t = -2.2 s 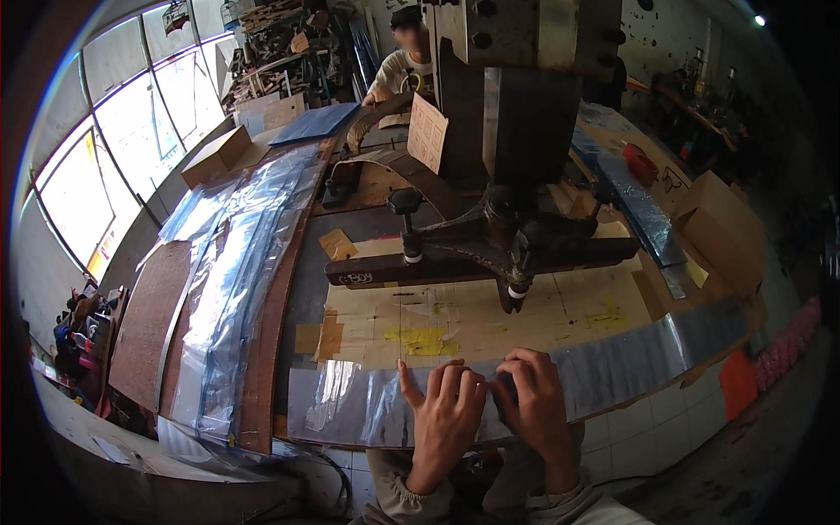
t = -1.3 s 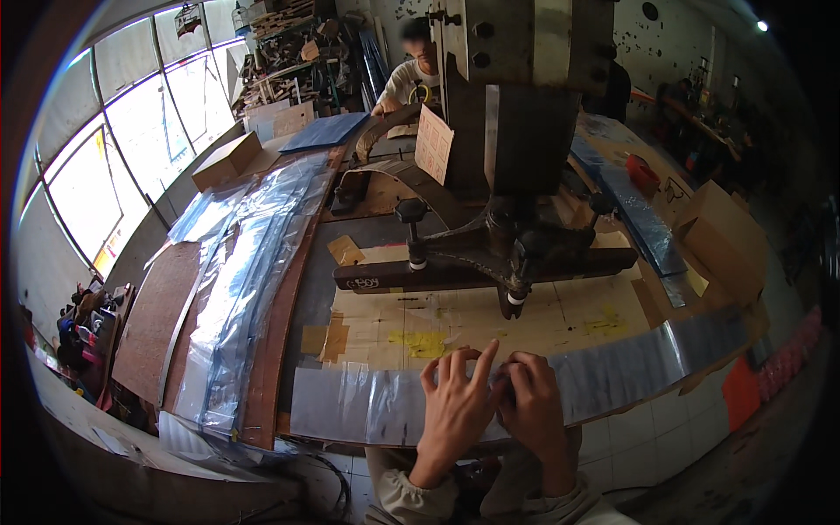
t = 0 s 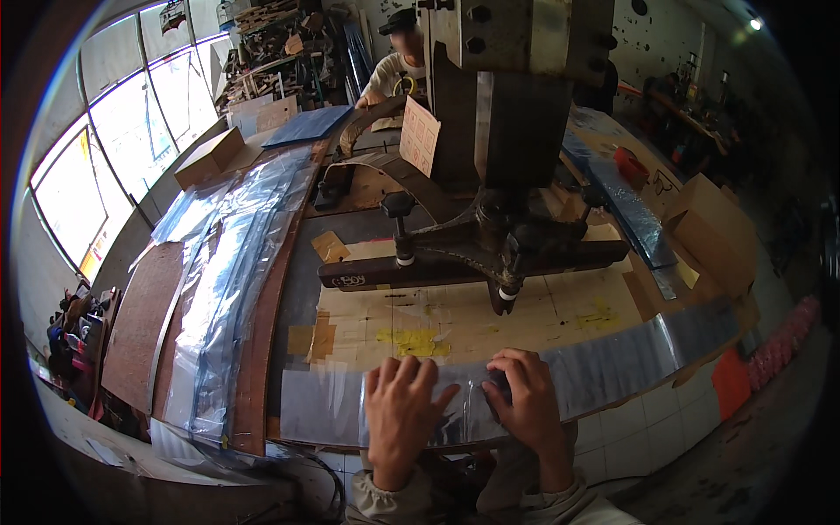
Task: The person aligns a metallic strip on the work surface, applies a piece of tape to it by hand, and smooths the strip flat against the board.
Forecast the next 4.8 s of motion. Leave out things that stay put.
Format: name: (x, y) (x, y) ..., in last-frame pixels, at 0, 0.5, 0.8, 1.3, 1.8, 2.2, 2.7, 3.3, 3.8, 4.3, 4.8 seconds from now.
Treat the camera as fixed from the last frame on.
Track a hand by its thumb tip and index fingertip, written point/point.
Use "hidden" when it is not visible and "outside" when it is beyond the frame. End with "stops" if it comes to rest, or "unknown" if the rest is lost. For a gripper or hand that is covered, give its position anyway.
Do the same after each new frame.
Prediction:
clear plastic sheet: hidden hidden (506, 394) (514, 446) (548, 429) (579, 418) (552, 416) (508, 416) (487, 384) stops
left hand: (453, 388)/(432, 378) (373, 387)/(327, 382) (372, 414)/(348, 416) outside/(533, 498) (541, 479)/(538, 388) (569, 456)/(594, 407) (565, 468)/(575, 440) (425, 399)/(431, 368) (366, 323)/(381, 293) stops
right hand: (486, 388)/(494, 368) (488, 386)/(495, 368) (488, 387)/(496, 364) (527, 483)/(528, 471) (659, 471)/(644, 454) (703, 443)/(693, 432) (585, 362)/(587, 360) (591, 367)/(593, 355) (589, 366)/(591, 356) (589, 367)/(591, 355) (608, 339)/(628, 312)

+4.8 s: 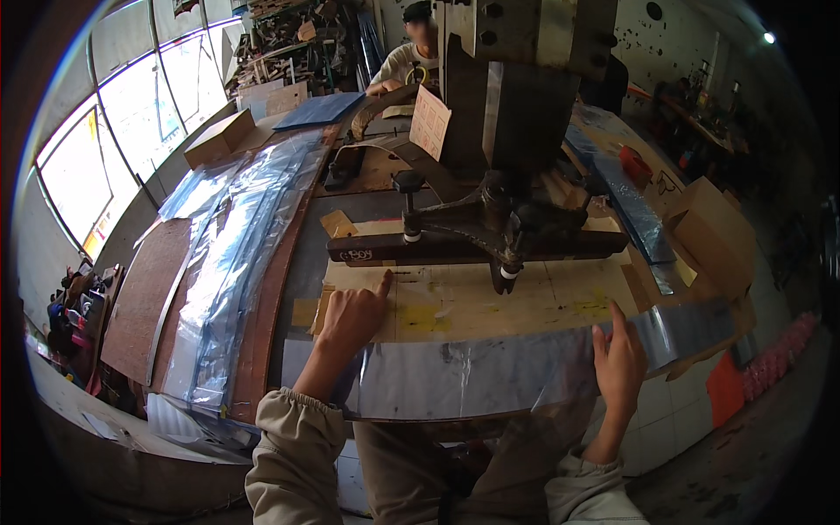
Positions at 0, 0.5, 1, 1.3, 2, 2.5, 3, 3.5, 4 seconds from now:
left hand: (372, 302)/(384, 270) (372, 305)/(385, 275) (369, 306)/(382, 273) (370, 306)/(381, 272) (371, 306)/(382, 273) (371, 305)/(382, 272) (371, 306)/(382, 273) (377, 307)/(395, 277) (388, 303)/(413, 277)
right hand: (600, 327)/(619, 301) (580, 300)/(574, 263) stops

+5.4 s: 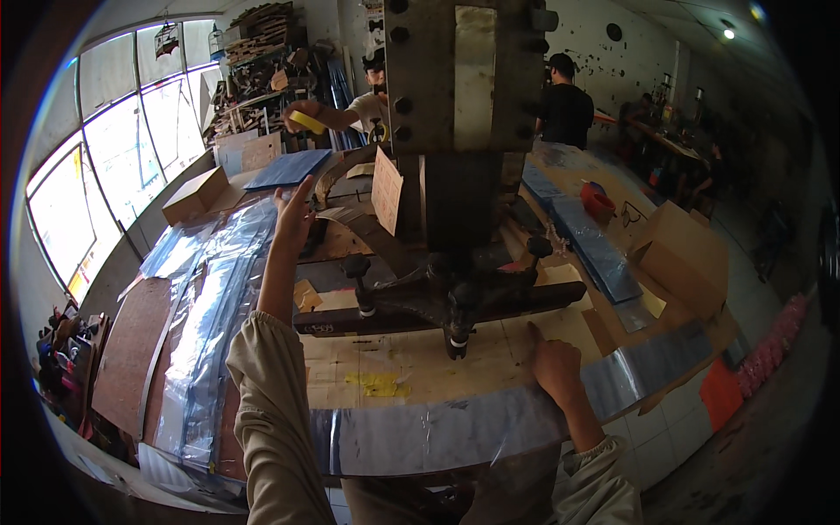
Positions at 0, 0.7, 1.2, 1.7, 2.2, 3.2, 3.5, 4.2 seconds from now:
yellow tape roll: (307, 122) (247, 269) (490, 472) (450, 480) (470, 472) (435, 485) (429, 484) (417, 498)
left hand: (306, 177)/(288, 187) (239, 284)/(250, 279) (467, 504)/(450, 488) (463, 523)/(445, 500) outside/(452, 510) (473, 517)/(441, 520) (470, 515)/(443, 515) (459, 520)/(437, 521)
right hand: (538, 348)/(534, 320) (548, 340)/(541, 315) (527, 451)/(516, 424) (494, 464)/(499, 437) (486, 494)/(494, 471) (471, 515)/(500, 478) (470, 509)/(495, 469) (475, 516)/(489, 493)

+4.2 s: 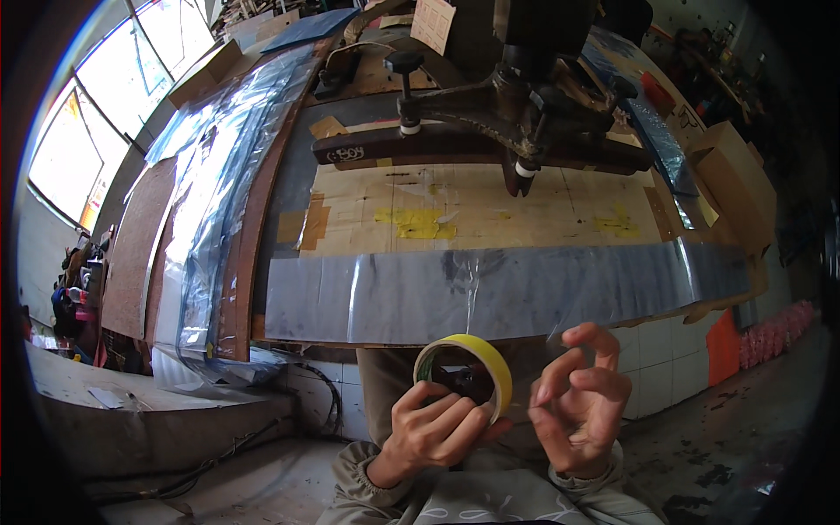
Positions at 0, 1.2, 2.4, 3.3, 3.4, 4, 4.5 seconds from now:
yellow tape roll: (462, 381) (394, 445) (380, 451) (321, 474) (319, 474) (330, 473) (339, 356)
left hand: (500, 414)/(474, 414) (458, 483)/(444, 455) (441, 477)/(429, 462) (338, 515)/(357, 489) (332, 514)/(353, 490) outside/(373, 494) (381, 387)/(368, 380)
right hand: (527, 412)/(567, 380) (385, 247)/(396, 245) (391, 192)/(419, 157) (390, 187)/(403, 159) (389, 187)/(401, 162) (392, 194)/(419, 154) (445, 180)/(407, 167)

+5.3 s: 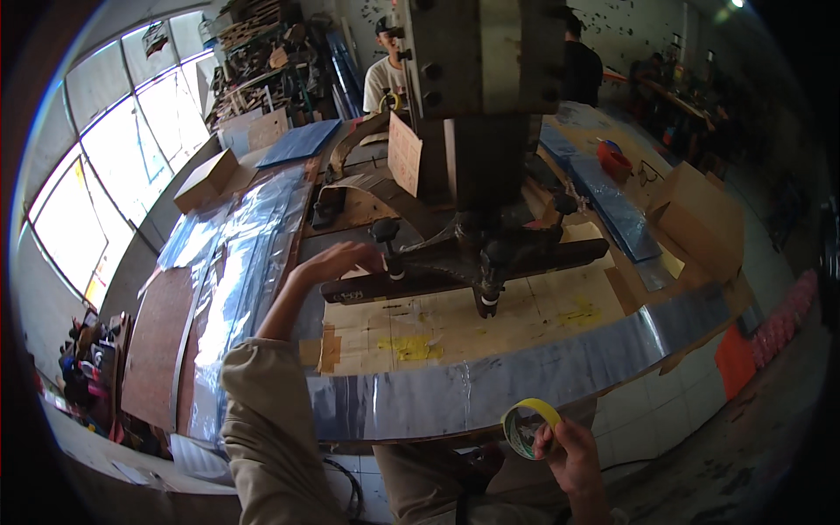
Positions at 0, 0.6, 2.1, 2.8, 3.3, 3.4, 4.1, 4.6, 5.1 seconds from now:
yellow tape roll: (532, 429) (537, 419) (496, 444) (467, 431) (477, 440) (468, 433) (467, 456) (467, 460) (324, 477)
small piece of yellow tape: hidden hidden hidden hidden hidden (509, 453) (508, 473) (509, 481) (642, 444)
left hand: (368, 245)/(376, 262) (394, 266)/(396, 269) (424, 472)/(424, 464) (488, 461)/(471, 449) (501, 464)/(495, 456) (497, 452)/(487, 448) (501, 477)/(487, 474) (503, 484)/(488, 478) (342, 502)/(329, 494)
right hand: (564, 422)/(546, 437) (571, 409)/(555, 427) (540, 419)/(516, 447) (505, 451)/(512, 434) (509, 452)/(514, 448) (516, 452)/(519, 448) (503, 472)/(511, 465) (510, 480)/(515, 473) (627, 450)/(619, 446)

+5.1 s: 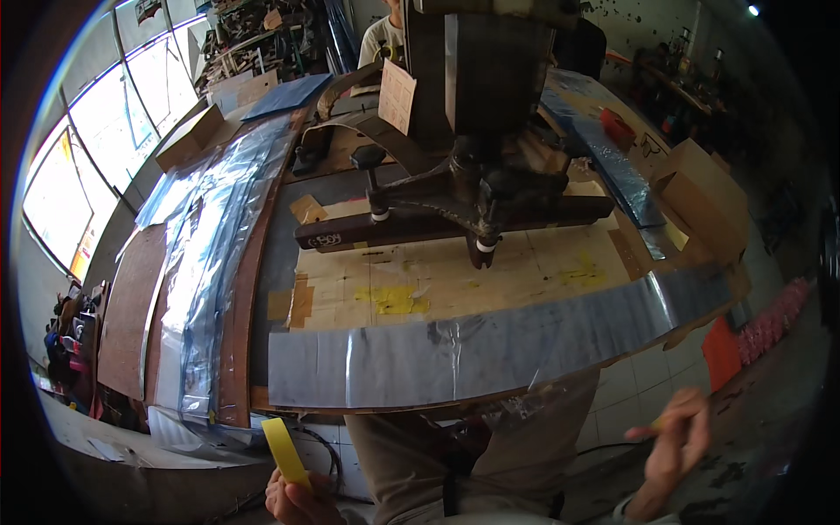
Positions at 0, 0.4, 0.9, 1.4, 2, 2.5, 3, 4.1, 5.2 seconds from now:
yellow tape roll: (286, 455) (185, 285) (210, 310) stops
small piece of yellow tape: (658, 425) (587, 342) (462, 341) (420, 314) (397, 301) (397, 255) (404, 249) stops
left hand: (308, 484)/(295, 474) (208, 302)/(198, 292) (361, 356)/(345, 328) (401, 358)/(393, 325) (388, 336)/(377, 318) (385, 271)/(374, 271) (382, 288)/(379, 290) (387, 287)/(385, 282) (396, 278)/(390, 243)
right hand: (641, 431)/(631, 426) (593, 343)/(590, 318) (464, 337)/(465, 334) (429, 317)/(429, 310) (402, 298)/(399, 296) (409, 253)/(410, 252) (418, 255)/(413, 252) (421, 253)/(419, 252) (426, 263)/(407, 248)

